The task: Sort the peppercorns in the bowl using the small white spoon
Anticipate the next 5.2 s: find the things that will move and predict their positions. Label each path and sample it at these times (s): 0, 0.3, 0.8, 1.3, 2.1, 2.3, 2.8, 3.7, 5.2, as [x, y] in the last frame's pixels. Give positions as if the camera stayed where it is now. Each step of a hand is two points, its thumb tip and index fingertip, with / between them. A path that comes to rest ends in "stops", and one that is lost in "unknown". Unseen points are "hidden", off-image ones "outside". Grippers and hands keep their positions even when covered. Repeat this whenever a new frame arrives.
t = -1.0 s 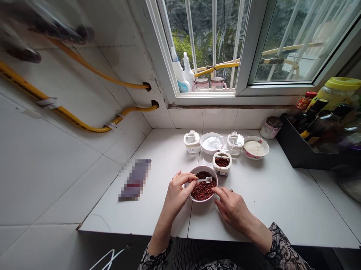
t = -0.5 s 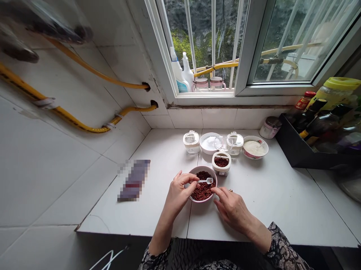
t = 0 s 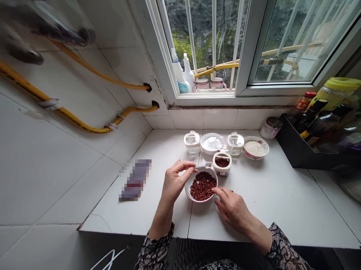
small white plastic spoon: [203, 165] [217, 163] [198, 180] [202, 179] [200, 181] [201, 179] [217, 161] [203, 178] [208, 159]
left hand: [194, 167]/[195, 167] [208, 165]/[215, 167] [189, 179]/[194, 181] [191, 180]/[195, 181] [191, 182]/[196, 181] [191, 178]/[194, 178] [208, 164]/[213, 165] [194, 178]/[196, 179] [200, 161]/[202, 162]

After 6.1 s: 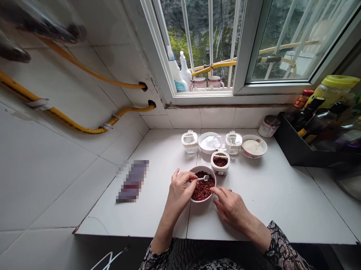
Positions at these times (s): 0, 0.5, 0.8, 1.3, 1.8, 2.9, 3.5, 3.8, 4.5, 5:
small white plastic spoon: [202, 178] [204, 180] [204, 180] [201, 172] [213, 162] [202, 179] [204, 179] [202, 179] [215, 162] [205, 178]
left hand: [195, 179]/[197, 181] [195, 181]/[199, 182] [194, 181]/[196, 183] [192, 172]/[192, 174] [203, 166]/[207, 167] [194, 180]/[198, 181] [195, 181]/[197, 181] [192, 179]/[193, 180] [206, 166]/[211, 167] [195, 179]/[198, 180]

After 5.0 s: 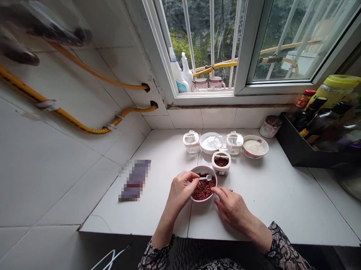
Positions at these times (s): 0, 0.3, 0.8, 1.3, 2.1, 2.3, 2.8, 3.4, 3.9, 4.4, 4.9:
small white plastic spoon: [205, 178] [204, 179] [206, 180] [200, 172] [199, 181] [203, 181] [202, 180] [210, 159] [199, 173] [204, 179] [201, 173]
left hand: [195, 178]/[199, 180] [194, 179]/[197, 181] [198, 180]/[200, 182] [192, 172]/[192, 174] [189, 180]/[193, 183] [195, 180]/[198, 182] [192, 180]/[193, 182] [201, 161]/[203, 161] [190, 173]/[193, 174] [195, 179]/[197, 181] [192, 174]/[193, 175]

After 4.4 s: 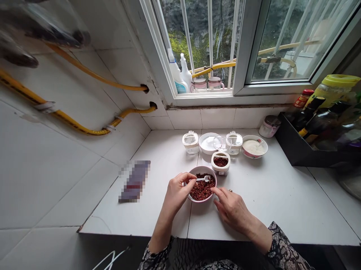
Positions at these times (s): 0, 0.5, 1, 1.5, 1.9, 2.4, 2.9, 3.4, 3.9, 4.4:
small white plastic spoon: [203, 179] [200, 173] [216, 164] [202, 179] [202, 178] [200, 178] [203, 180] [203, 179] [208, 161] [204, 165]
left hand: [194, 179]/[196, 181] [192, 175]/[192, 176] [206, 168]/[212, 169] [192, 179]/[197, 179] [193, 180]/[196, 179] [190, 180]/[195, 180] [192, 181]/[197, 180] [193, 181]/[196, 180] [198, 165]/[201, 163] [193, 169]/[197, 167]

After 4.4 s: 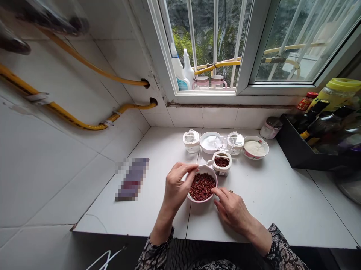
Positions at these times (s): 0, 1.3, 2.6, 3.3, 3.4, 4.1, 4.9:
small white plastic spoon: [205, 164] [202, 178] [203, 181] [202, 178] stops
left hand: [195, 169]/[199, 167] [192, 179]/[195, 178] [195, 180]/[199, 182] [192, 180]/[196, 180] [192, 181]/[196, 181] [191, 181]/[195, 180] [191, 180]/[192, 181]

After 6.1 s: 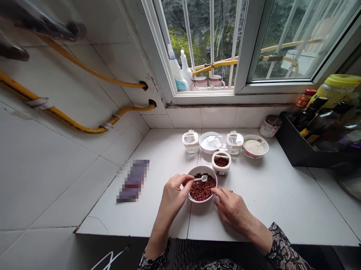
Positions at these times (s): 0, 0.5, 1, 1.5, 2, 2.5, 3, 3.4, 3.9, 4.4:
small white plastic spoon: [201, 178] [202, 179] [203, 180] [200, 176] [215, 163] [192, 178] [195, 181] [197, 184] [204, 183] [207, 184]
left hand: [191, 180]/[194, 180] [191, 180]/[194, 180] [195, 181]/[197, 182] [191, 178]/[190, 177] [206, 167]/[211, 168] [183, 176]/[185, 177] [186, 181]/[189, 185] [192, 183]/[193, 186] [193, 183]/[195, 185] [196, 184]/[197, 185]

